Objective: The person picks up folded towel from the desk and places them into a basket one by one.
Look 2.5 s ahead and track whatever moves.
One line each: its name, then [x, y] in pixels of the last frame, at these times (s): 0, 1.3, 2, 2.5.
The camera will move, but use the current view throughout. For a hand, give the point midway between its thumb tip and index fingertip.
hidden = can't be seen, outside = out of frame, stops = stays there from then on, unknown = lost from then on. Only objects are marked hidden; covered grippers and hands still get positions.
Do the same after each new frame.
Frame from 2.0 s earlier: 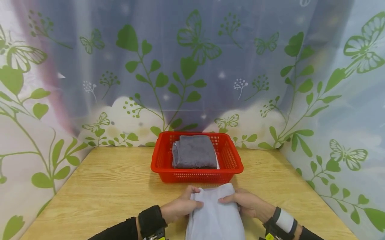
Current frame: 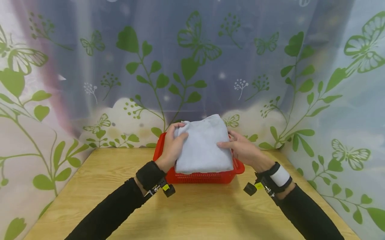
light gray folded towel: [203, 145] [196, 147] [197, 150] [196, 150]
left hand: [186, 129] [184, 137] [185, 146] [185, 149]
right hand: [218, 135] [208, 139] [206, 147] [205, 148]

